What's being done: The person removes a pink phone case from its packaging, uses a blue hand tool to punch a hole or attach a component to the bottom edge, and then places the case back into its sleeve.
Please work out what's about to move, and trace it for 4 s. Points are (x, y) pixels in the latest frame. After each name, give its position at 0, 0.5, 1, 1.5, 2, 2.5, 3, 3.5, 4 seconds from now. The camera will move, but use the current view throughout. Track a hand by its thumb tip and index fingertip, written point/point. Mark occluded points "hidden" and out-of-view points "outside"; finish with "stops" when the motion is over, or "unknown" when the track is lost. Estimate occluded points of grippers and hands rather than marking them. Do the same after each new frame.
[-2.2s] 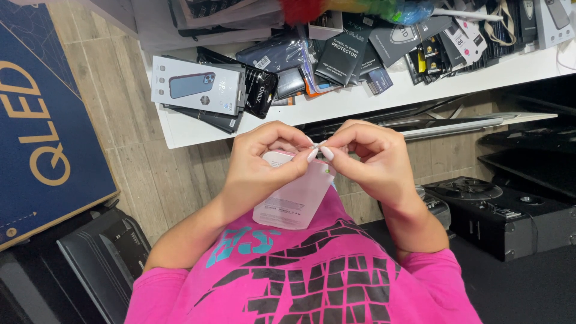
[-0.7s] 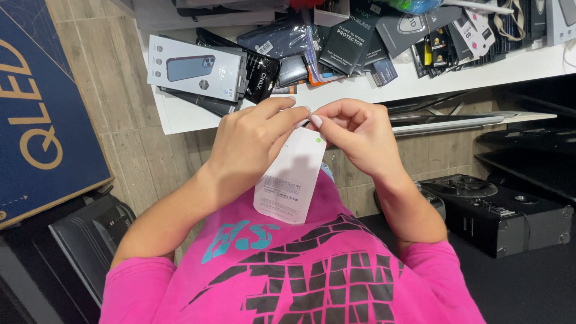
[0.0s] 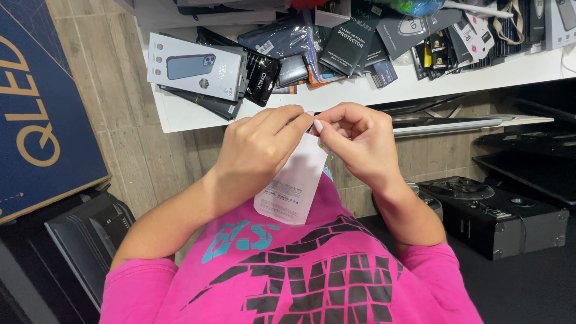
left hand: (303, 124)/(311, 120) (303, 120)/(311, 118) (308, 126)/(310, 111) (312, 132)/(311, 110) stops

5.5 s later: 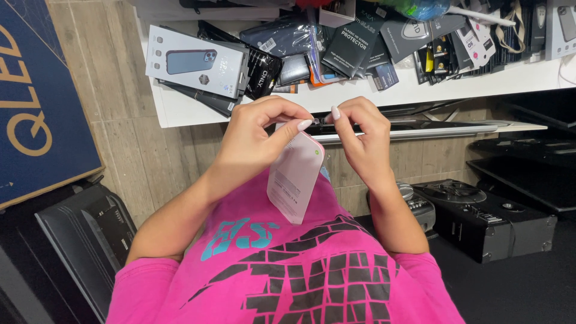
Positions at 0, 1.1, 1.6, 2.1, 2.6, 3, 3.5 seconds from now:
pink phone case in clear packaging: (295, 173) (329, 75) (246, 55) (250, 64) (260, 70) stops
left hand: (304, 121)/(309, 118) (299, 128)/(305, 123) (297, 123)/(290, 104) (299, 131)/(293, 111) (314, 151)/(302, 117) (314, 151)/(296, 115) (309, 149)/(294, 114)
right hand: (334, 107)/(328, 120) (322, 123)/(320, 113) (315, 133)/(313, 130) (320, 128)/(319, 120) (327, 130)/(323, 129) (319, 137)/(317, 137) (332, 119)/(316, 105)

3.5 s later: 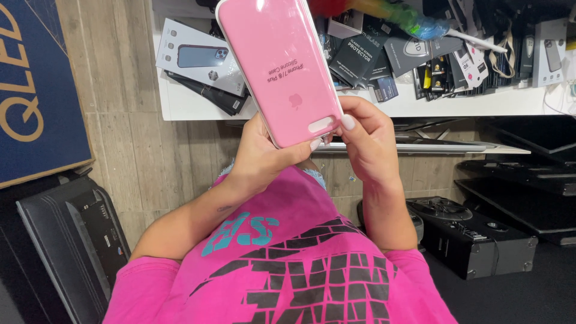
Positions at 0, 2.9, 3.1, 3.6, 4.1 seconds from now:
pink phone case in clear packaging: (280, 67) outside outside outside outside
blue and black plier stapler: hidden outside outside (369, 70) outside
left hand: (319, 144)/(307, 110) outside outside (267, 5)/(273, 6) outside/(276, 2)
right hand: (343, 116)/(327, 104) outside outside (374, 44)/(343, 63) outside

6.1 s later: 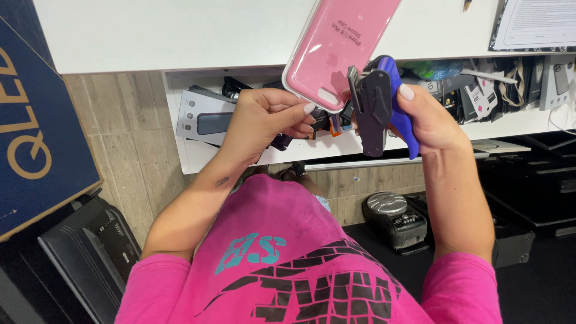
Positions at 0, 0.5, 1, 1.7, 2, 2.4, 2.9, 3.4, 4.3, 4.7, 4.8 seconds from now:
pink phone case in clear packaging: (347, 34) (349, 32) (348, 37) (335, 30) (333, 26) (334, 24) (334, 19) (333, 21) (325, 47) (329, 49) (331, 48)
blue and black plier stapler: (382, 103) (390, 135) (349, 144) (340, 136) (337, 132) (335, 129) (345, 132) (343, 134) (370, 118) stops
left hand: (310, 109)/(310, 106) (310, 106)/(311, 106) (316, 114)/(315, 107) (314, 109)/(315, 106) (307, 106)/(308, 96) (307, 105)/(310, 99) (306, 102)/(309, 93) (310, 97)/(310, 96) (300, 132)/(303, 124) (303, 127)/(306, 120) (303, 127)/(306, 119)
right hand: (399, 89)/(365, 107) (398, 129)/(371, 135) (351, 143)/(332, 143) (342, 135)/(332, 138) (338, 134)/(326, 131) (335, 132)/(326, 134) (345, 135)/(333, 128) (347, 135)/(333, 136) (401, 97)/(338, 100) (394, 98)/(337, 99) (393, 99)/(336, 98)

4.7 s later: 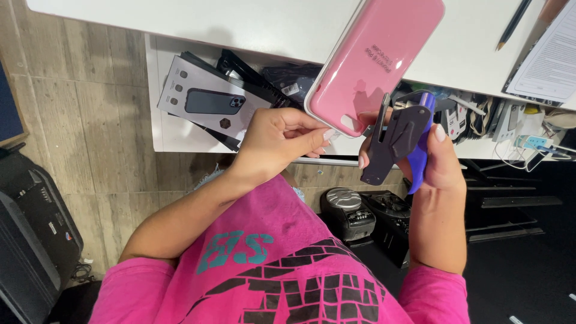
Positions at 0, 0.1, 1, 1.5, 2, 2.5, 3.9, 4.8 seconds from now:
pink phone case in clear packaging: (376, 59) (378, 58) (383, 63) (381, 63) (380, 63) (382, 63) (383, 51) (376, 43)
blue and black plier stapler: (400, 140) (398, 141) (400, 143) (402, 141) (403, 141) (402, 139) (360, 164) (355, 162)
left hand: (329, 136)/(330, 127) (328, 135)/(329, 125) (328, 140)/(330, 129) (329, 141)/(332, 131) (330, 138)/(332, 131) (332, 132)/(333, 129) (336, 128)/(340, 131) (324, 126)/(321, 146)
right hand: (437, 129)/(367, 111) (435, 129)/(366, 111) (433, 133)/(375, 116) (431, 128)/(376, 129) (427, 132)/(380, 141) (427, 131)/(378, 140) (369, 160)/(346, 164) (371, 150)/(342, 167)

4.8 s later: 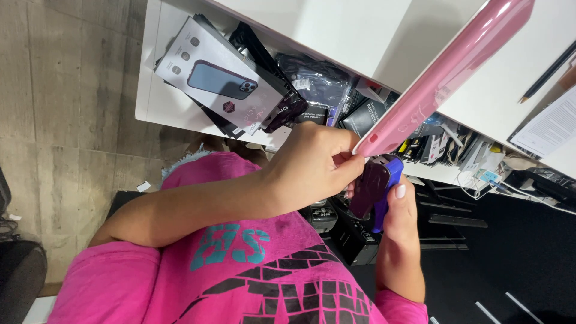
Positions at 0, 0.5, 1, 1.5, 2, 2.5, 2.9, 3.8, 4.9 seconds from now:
pink phone case in clear packaging: (443, 79) (438, 74) (425, 73) (425, 77) (392, 94) (366, 89) (362, 86) (351, 87) (349, 82)
blue and black plier stapler: (376, 187) (374, 183) (378, 181) (384, 192) (390, 215) (391, 218) (392, 212) (394, 217) (393, 205)
left hand: (361, 148)/(351, 167) (360, 141)/(346, 165) (364, 147)/(358, 163) (374, 145)/(367, 126) (365, 174)/(369, 146) (363, 176)/(367, 152) (370, 179)/(375, 149) (359, 176)/(365, 152) (363, 166)/(363, 137)
right hand: (399, 181)/(358, 187) (360, 202)/(359, 181) (363, 185)/(367, 174) (363, 201)/(364, 194) (374, 233)/(372, 178) (378, 235)/(377, 185) (379, 226)/(379, 173) (401, 236)/(374, 182) (387, 225)/(373, 171)

